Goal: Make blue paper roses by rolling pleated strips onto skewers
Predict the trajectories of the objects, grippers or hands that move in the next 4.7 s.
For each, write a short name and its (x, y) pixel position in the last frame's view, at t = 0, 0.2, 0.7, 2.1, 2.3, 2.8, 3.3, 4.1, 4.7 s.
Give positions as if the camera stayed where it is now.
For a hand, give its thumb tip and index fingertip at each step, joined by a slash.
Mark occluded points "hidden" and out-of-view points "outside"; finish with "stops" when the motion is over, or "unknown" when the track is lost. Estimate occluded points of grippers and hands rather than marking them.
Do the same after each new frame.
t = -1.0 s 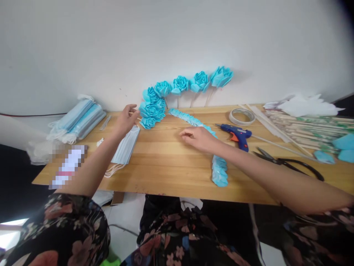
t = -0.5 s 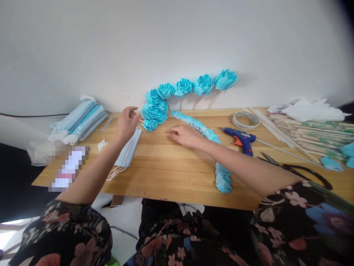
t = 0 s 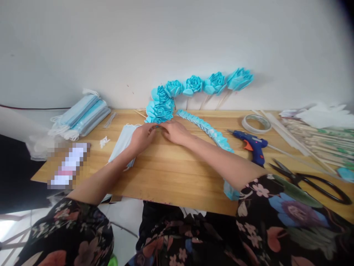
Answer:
left hand: (154, 129)/(157, 125) (152, 128)/(156, 125) (155, 109)/(150, 95) (166, 98)/(162, 85) (166, 100)/(165, 89) (163, 99)/(164, 94) (166, 99)/(164, 87) (176, 125)/(180, 121) (175, 115)/(177, 113)
right hand: (165, 131)/(158, 125) (163, 131)/(157, 126) (174, 121)/(170, 115) (173, 108)/(170, 94) (173, 107)/(170, 94) (174, 106)/(171, 93) (173, 108)/(168, 96) (195, 163)/(185, 155) (207, 197)/(195, 189)

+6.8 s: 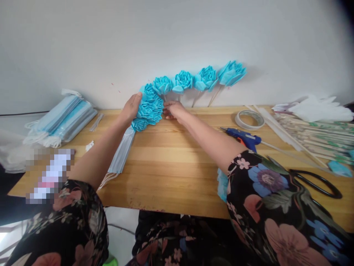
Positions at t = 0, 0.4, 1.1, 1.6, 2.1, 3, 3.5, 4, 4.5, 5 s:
left hand: (139, 92)/(144, 96) (125, 102)/(130, 104) (128, 106)/(133, 106) (135, 113)/(133, 100) (180, 122)/(181, 111) (185, 122)/(186, 123) (190, 126)/(187, 132) (190, 125)/(187, 132) stops
right hand: (164, 107)/(162, 105) (164, 108)/(162, 105) (165, 108)/(160, 106) (189, 122)/(180, 118) (221, 116)/(213, 110) (218, 115)/(214, 106) (229, 82)/(252, 57) (230, 67)/(226, 62) (182, 83)/(178, 77) (165, 86)/(161, 76)

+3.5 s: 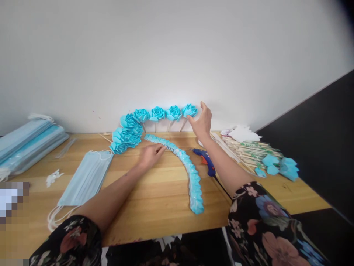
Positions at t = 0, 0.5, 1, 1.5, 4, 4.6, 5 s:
left hand: (165, 147)/(163, 153) (165, 147)/(162, 153) (165, 145)/(163, 153) (165, 145)/(163, 153) (155, 135)/(160, 145) (145, 134)/(152, 143) (145, 134)/(151, 143)
right hand: (190, 116)/(200, 102) (188, 107)/(186, 103) (157, 115)/(153, 110) (143, 116)/(140, 108) unknown

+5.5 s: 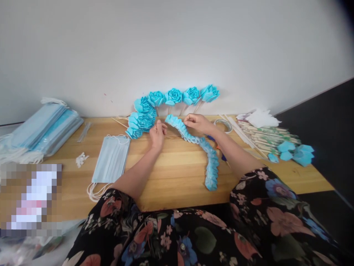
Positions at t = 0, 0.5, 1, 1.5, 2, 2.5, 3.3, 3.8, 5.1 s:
long pleated blue paper strip: (199, 141) (197, 143) (194, 142) (192, 143) (186, 146) (184, 145) (183, 144) (184, 145) (191, 150)
black scissors: (263, 171) (263, 171) (263, 171) (263, 171) (263, 171) (263, 171) (267, 176) (289, 159) (279, 143)
left hand: (160, 118)/(166, 128) (166, 120)/(170, 126) (167, 119)/(167, 126) (169, 113)/(167, 118) (167, 104)/(166, 112) (169, 109)/(169, 116) (168, 111)/(169, 117) (168, 110)/(168, 117) (181, 110)/(179, 121)
right hand: (184, 123)/(184, 124) (181, 123)/(182, 124) (199, 121)/(192, 118) (209, 149)/(203, 141) (215, 159)/(207, 149) (234, 158)/(231, 148) (273, 185)/(271, 175) (291, 167)/(298, 158) (194, 110)/(191, 113)

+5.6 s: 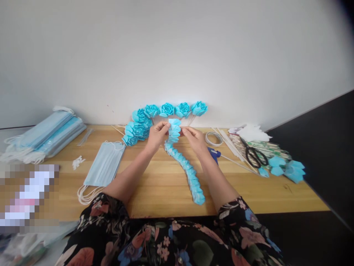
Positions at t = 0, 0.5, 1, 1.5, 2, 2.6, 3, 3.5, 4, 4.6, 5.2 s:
left hand: (172, 123)/(170, 128) (177, 127)/(174, 132) (176, 127)/(174, 133) (176, 127)/(173, 133) (172, 124)/(171, 132) (174, 125)/(171, 130) (171, 123)/(171, 133) (175, 127)/(173, 131) stops
right hand: (183, 128)/(178, 129) (182, 130)/(181, 133) (184, 129)/(182, 133) (184, 129)/(183, 135) (182, 131)/(179, 133) (183, 130)/(179, 135) (183, 131)/(180, 133) (182, 131)/(178, 134) (185, 129)/(183, 133) (183, 130)/(180, 130) (184, 130)/(179, 132)

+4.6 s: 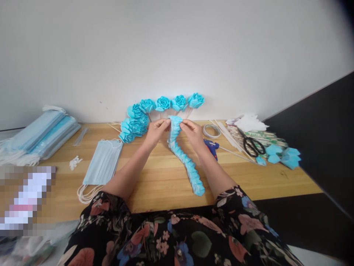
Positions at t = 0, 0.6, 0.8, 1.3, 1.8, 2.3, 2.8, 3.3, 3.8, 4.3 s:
left hand: (172, 120)/(170, 128) (172, 122)/(169, 124) (172, 121)/(169, 124) (169, 119)/(168, 122) (169, 119)/(171, 121) (175, 127)/(175, 117) (173, 124)/(172, 115) (175, 128)/(174, 114) (173, 125)/(171, 111) (176, 130)/(173, 112)

